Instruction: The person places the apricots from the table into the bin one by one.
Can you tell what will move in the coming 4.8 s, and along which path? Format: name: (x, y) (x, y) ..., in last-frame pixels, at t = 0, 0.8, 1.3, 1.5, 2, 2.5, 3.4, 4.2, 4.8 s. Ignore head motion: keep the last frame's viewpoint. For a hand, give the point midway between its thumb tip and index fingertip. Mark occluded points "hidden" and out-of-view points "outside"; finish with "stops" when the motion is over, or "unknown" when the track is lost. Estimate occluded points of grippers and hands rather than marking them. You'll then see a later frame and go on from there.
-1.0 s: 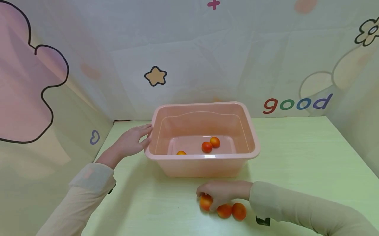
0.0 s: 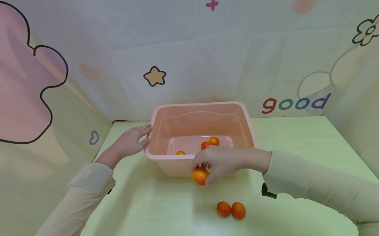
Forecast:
orange apricot: (201, 175) (198, 134) (196, 121) (196, 120) (196, 126) (195, 137) (196, 148) stops
right hand: (201, 172) (200, 135) (200, 123) (198, 121) (199, 128) (195, 133) (193, 128) (205, 126) (211, 151)

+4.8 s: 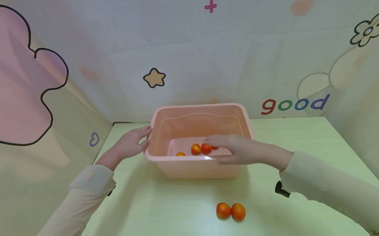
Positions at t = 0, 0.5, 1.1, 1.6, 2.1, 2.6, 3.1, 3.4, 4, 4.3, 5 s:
orange apricot: (223, 210) (223, 210) (223, 210) (223, 211) (219, 208) (213, 202) (209, 182) (205, 160) (198, 126) (196, 121) (196, 123)
right hand: (210, 151) (213, 179) (218, 201) (220, 204) (217, 205) (215, 202) (209, 183) (204, 162) (199, 131) (200, 125) (200, 126)

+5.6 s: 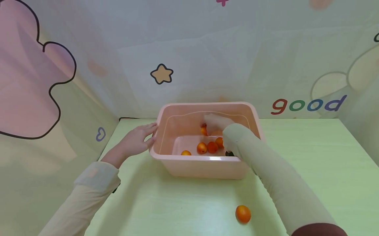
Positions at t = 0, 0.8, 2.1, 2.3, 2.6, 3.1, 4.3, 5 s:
orange apricot: (204, 129) (206, 139) stops
orange apricot: (243, 214) (243, 214) (243, 214) (243, 214) (243, 214) (243, 214) (244, 213) (239, 204)

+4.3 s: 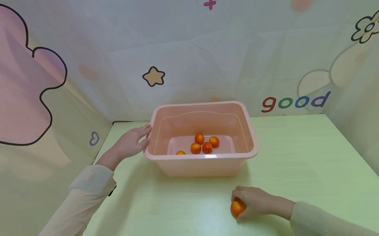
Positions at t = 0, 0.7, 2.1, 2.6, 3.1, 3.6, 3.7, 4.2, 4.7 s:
orange apricot: (237, 208) (233, 200) (208, 129) (204, 117) (194, 121) (186, 129) (185, 131) (185, 136) hidden
right hand: (235, 206) (233, 198) (211, 131) (206, 121) (197, 124) (189, 130) (187, 131) (185, 135) unknown

